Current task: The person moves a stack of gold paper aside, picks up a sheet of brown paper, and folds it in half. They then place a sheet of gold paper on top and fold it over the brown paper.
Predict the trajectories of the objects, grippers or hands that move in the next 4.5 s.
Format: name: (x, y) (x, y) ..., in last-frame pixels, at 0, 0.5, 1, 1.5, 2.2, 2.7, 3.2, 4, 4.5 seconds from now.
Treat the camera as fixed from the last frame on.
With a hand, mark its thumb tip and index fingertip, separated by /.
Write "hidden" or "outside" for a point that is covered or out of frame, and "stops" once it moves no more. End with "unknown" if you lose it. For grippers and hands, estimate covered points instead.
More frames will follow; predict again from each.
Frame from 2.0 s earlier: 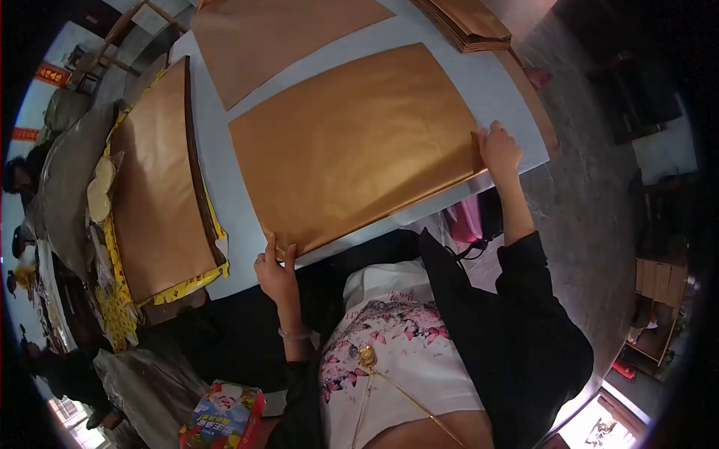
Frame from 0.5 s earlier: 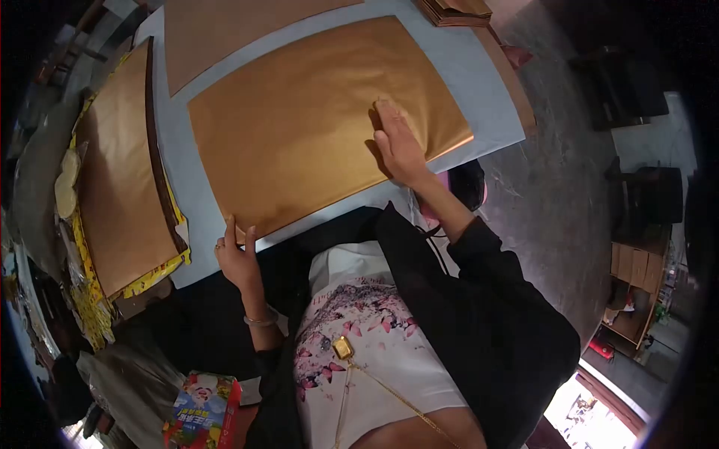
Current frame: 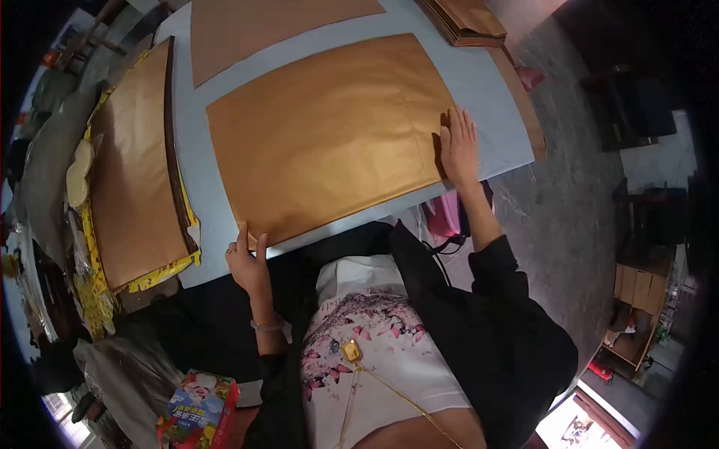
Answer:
gold paper sheet: (335, 135) (338, 134) (338, 129) (331, 131) (317, 130) (302, 132) (293, 136) (336, 128) (335, 133)
right hand: (440, 129)/(451, 107) (367, 133)/(361, 107) (328, 170)/(310, 149) (329, 127)/(314, 107) (311, 152)/(289, 139) (248, 123)/(233, 112) (228, 120)/(215, 111) (238, 139)/(225, 123) (385, 45)/(382, 32)

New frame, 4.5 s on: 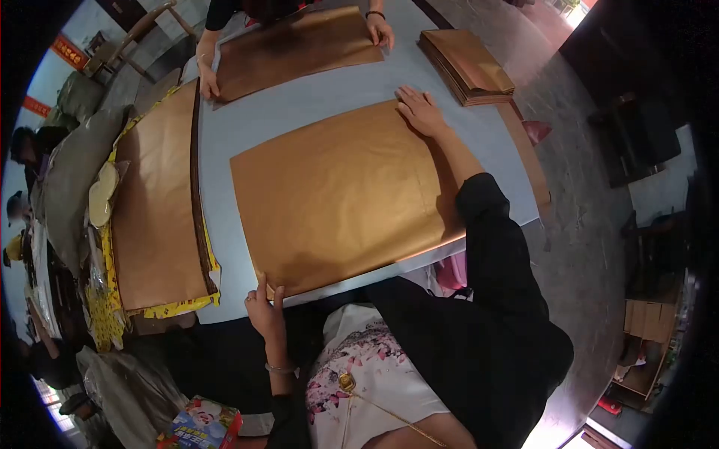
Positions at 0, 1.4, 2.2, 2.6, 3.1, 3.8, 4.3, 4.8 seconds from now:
gold paper sheet: (351, 195) (374, 192) (367, 187) (368, 189) (368, 190) (367, 190) (373, 191) (346, 203)
left hand: (281, 290)/(262, 275) (279, 289)/(262, 275) (280, 290)/(262, 275) (281, 290)/(263, 275) (280, 291)/(262, 275) (281, 290)/(263, 275) (277, 290)/(261, 275) (280, 292)/(246, 280)
right hand: (399, 108)/(397, 93) (492, 221)/(488, 225) (480, 217)/(478, 231) (481, 221)/(479, 236) (481, 223)/(483, 233) stops

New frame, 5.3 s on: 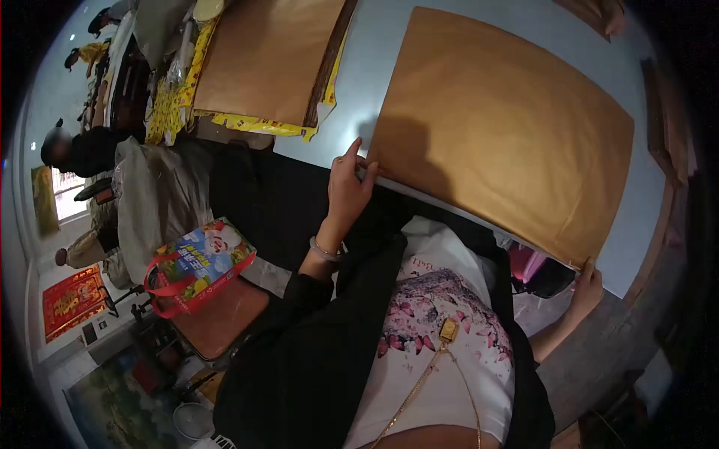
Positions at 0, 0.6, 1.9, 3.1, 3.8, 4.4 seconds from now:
gold paper sheet: (513, 130) (512, 132) (512, 134) (529, 145) (524, 140) (499, 136)
left hand: (375, 166)/(360, 140) (376, 165)/(349, 141) (422, 186)/(379, 155) (412, 181)/(380, 149) (417, 184)/(381, 149) (535, 229)/(539, 177)
right hand: (592, 257)/(581, 275) (591, 257)/(582, 270) (592, 258)/(582, 270) (432, 191)/(449, 157) (536, 220)/(557, 204) unknown

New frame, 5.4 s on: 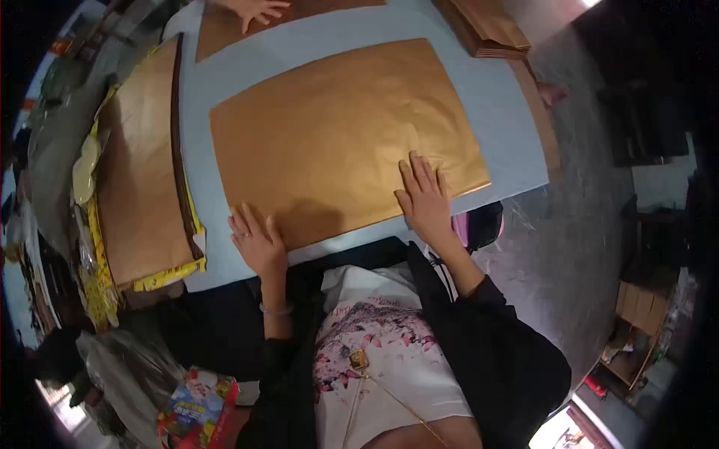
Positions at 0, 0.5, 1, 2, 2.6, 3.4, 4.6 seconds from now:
gold paper sheet: (346, 139) (362, 138) (362, 139) (344, 141) (337, 145) (317, 143) (316, 144)
left hand: (270, 218)/(244, 204) (303, 194)/(276, 173) (305, 193)/(278, 172) (303, 194)/(276, 174) (304, 194)/(275, 175) stops
right hand: (399, 193)/(406, 164) (399, 192)/(407, 164) (332, 195)/(334, 160) (340, 145)/(333, 117) (355, 86)/(358, 61) (314, 110)/(309, 87) (340, 64)/(348, 46)

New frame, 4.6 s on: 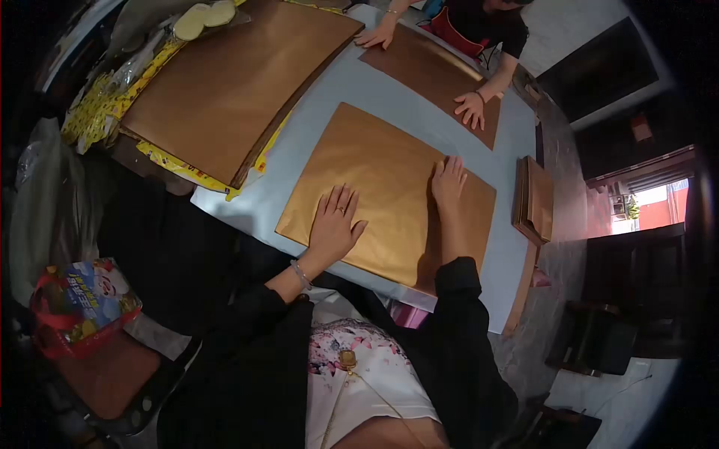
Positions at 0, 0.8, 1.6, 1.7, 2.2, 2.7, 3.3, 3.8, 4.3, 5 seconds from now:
gold paper sheet: (391, 199) (416, 223) (411, 217) (408, 212) (394, 203) (404, 206) (403, 203) (371, 212) (356, 225) (398, 222)
left hand: (365, 222)/(356, 192) (366, 222)/(361, 193) (364, 222)/(360, 193) (362, 223)/(358, 192) (363, 221)/(354, 190) (305, 200)/(290, 174) (315, 188)/(296, 184) (288, 217)/(282, 218) (280, 247)/(282, 237) (346, 198)/(335, 176)
right hand: (443, 164)/(455, 157) (436, 240)/(455, 228) (466, 280)/(484, 274) (467, 281)/(485, 275) (453, 277)/(470, 265) unknown

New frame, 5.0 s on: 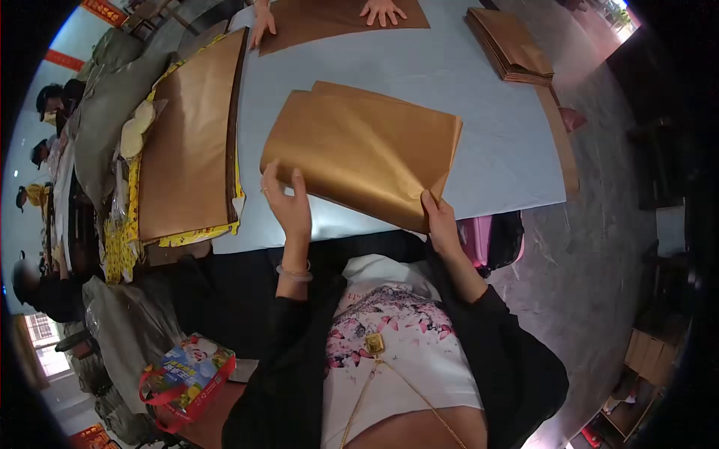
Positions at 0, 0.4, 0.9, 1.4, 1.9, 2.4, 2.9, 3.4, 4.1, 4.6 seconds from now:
left hand: (297, 171)/(278, 161) (279, 162)/(270, 158) (292, 187)/(286, 184) (296, 190)/(286, 187) stops
right hand: (424, 192)/(417, 195) (439, 182)/(426, 181) (453, 179)/(460, 191) (461, 180)/(464, 194) (457, 172)/(465, 187) (457, 169)/(465, 183) (456, 167)/(466, 185) (455, 167)/(465, 184) (456, 167)/(466, 172) (453, 166)/(454, 155)

